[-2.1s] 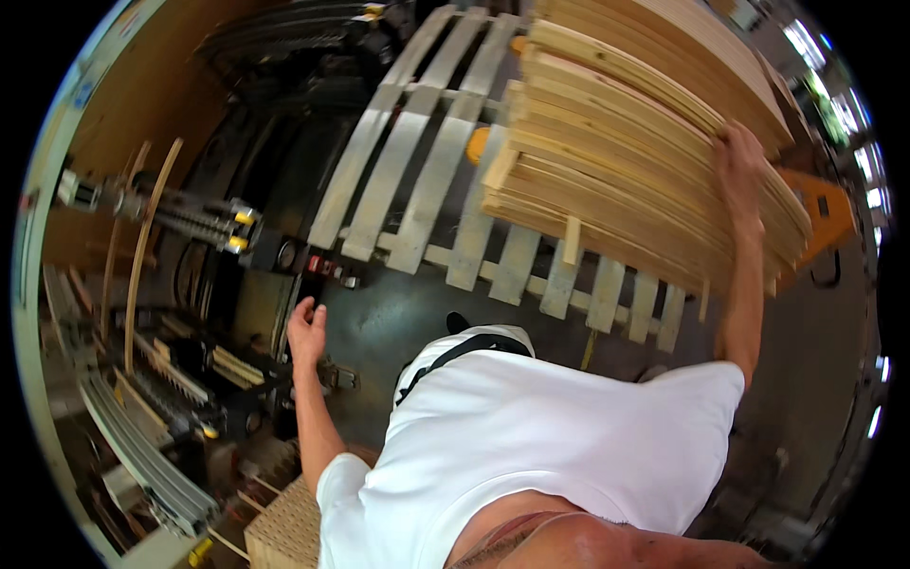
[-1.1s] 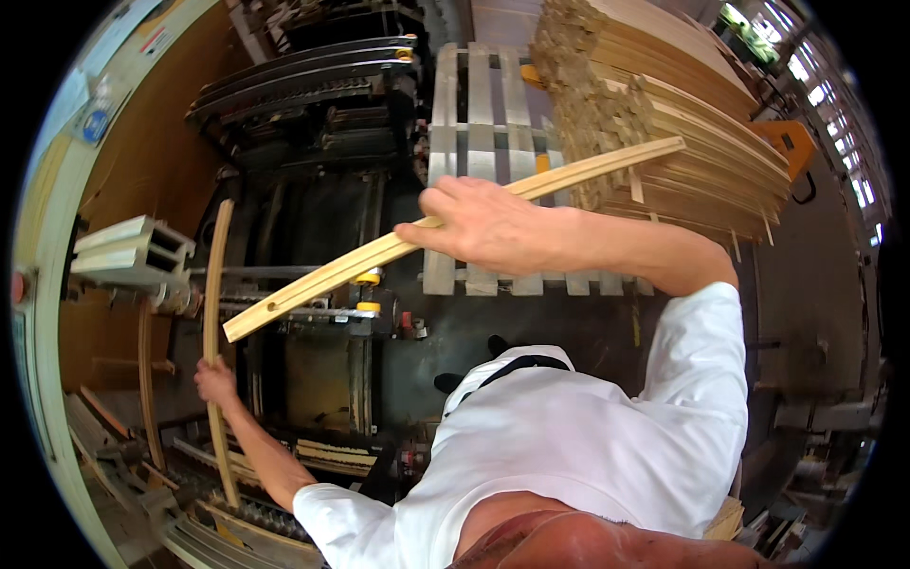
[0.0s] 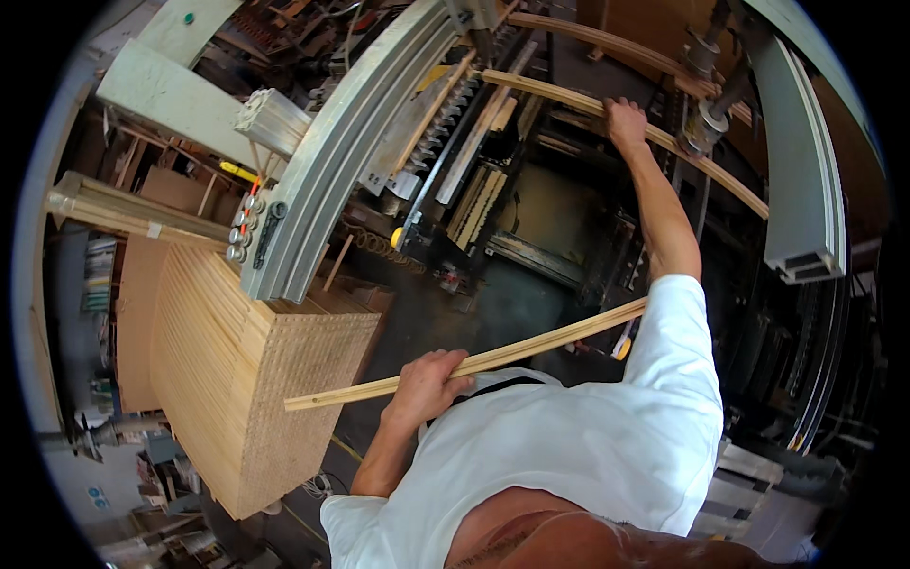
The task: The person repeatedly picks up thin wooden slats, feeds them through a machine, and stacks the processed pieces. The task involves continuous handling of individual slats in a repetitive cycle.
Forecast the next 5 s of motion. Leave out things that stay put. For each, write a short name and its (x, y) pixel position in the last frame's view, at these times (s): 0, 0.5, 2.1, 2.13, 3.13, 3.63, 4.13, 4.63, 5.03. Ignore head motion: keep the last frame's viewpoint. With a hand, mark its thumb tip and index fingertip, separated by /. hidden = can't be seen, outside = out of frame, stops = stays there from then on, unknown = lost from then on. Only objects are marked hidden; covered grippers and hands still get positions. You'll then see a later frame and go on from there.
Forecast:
thin grooved wooden slat: (476, 363) (467, 349) (179, 471) (180, 472) (176, 443) hidden hidden hidden hidden
thin grooved wooden slat: (640, 128) (628, 121) (621, 107) stops
thin grooved wooden slat: hidden hidden hidden hidden hidden hidden outside outside (622, 558)
left hand: (471, 380)/(465, 357) (447, 375)/(439, 352) (189, 461)/(195, 462) (190, 460)/(195, 462) (184, 425)/(190, 425) (139, 359)/(122, 333) (537, 495)/(559, 481) (561, 308)/(566, 283) (590, 153)/(587, 117)
right hand: (610, 112)/(607, 104) (592, 108)/(589, 101) (414, 354)/(413, 344) (414, 359)/(414, 350) (440, 405)/(442, 401) (369, 563)/(362, 566) outside outside outside

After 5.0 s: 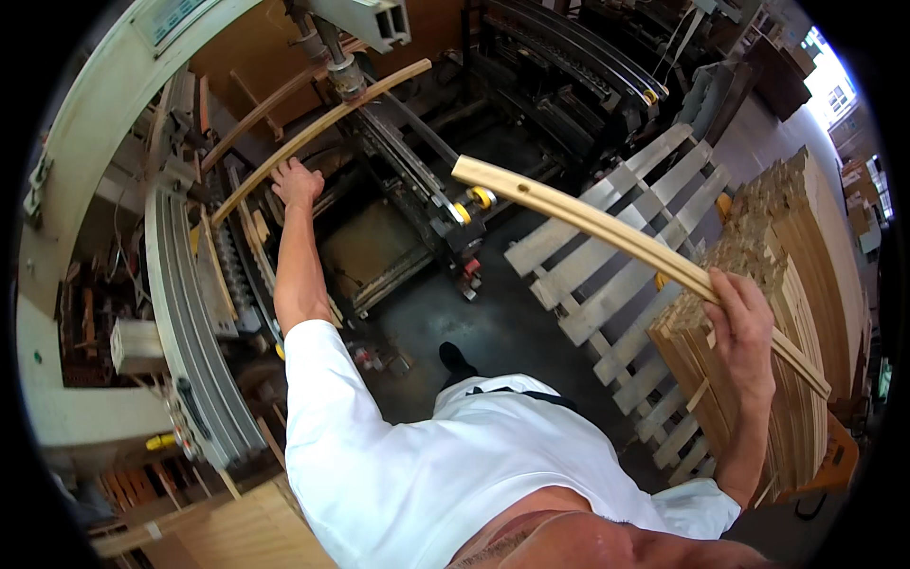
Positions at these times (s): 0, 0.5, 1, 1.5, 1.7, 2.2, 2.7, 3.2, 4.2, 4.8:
thin grooved wooden slat: (310, 132) (325, 158) (401, 315) (399, 349) (391, 362) (234, 497) outside (231, 498) hidden hidden
thin grooved wooden slat: (661, 257) (492, 162) (335, 152) (310, 134) (307, 138) (311, 135) (307, 129) stops
left hand: (316, 173)/(292, 160) (338, 160)/(326, 153) (419, 312)/(407, 297) (414, 382)/(392, 377) (412, 397)/(390, 392) (407, 533)/(388, 537) outside (201, 512)/(214, 521) (153, 501)/(136, 477) (605, 275)/(605, 263)
right hand: (715, 306)/(717, 270) (515, 173)/(498, 148) (327, 165)/(315, 160) (309, 137)/(303, 135) (305, 143)/(300, 141) (303, 142)/(300, 140) (281, 271)/(270, 269) (371, 430)/(352, 422) (490, 451)/(475, 435) (803, 390)/(810, 388)

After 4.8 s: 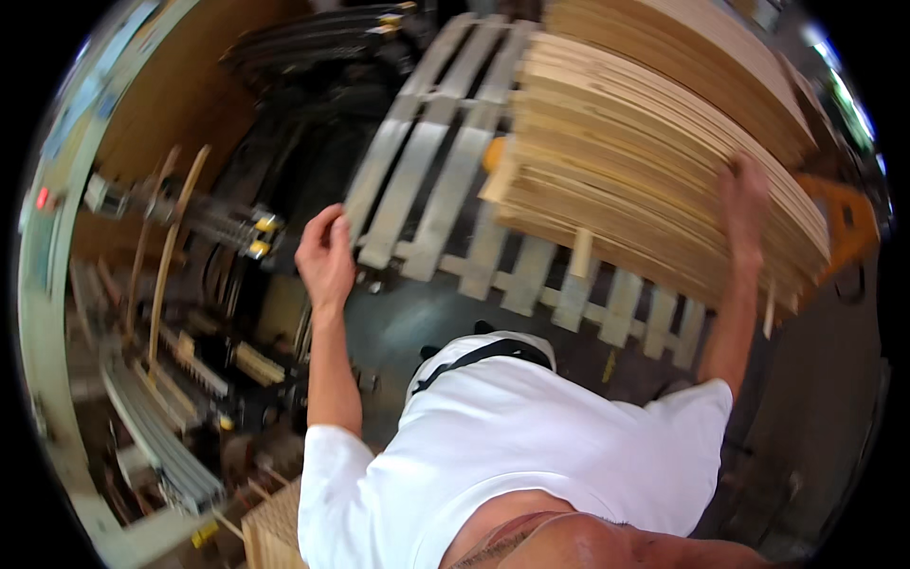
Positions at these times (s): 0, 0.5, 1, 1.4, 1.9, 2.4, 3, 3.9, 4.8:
thin grooved wooden slat: (168, 249) (168, 249) (179, 258) (255, 322) (257, 382) (256, 377) (266, 444) outside (269, 566)
thin grooved wooden slat: (704, 128) (657, 54) (274, 167) (187, 239) (168, 254) (164, 263) (166, 259) (140, 313) (140, 313)
left hand: (339, 220)/(338, 209) (198, 259)/(192, 257) (189, 256)/(176, 254) (264, 302)/(257, 298) (268, 358)/(259, 353) (267, 337)/(259, 335) (301, 482)/(287, 482) outside outside
right hand: (725, 166)/(735, 158) (673, 94)/(656, 56) (266, 173)/(237, 165) (197, 237)/(188, 243) (174, 269)/(171, 268) (169, 277)/(168, 277) (168, 277)/(167, 276) (291, 424)/(284, 425) (281, 502)/(281, 501)

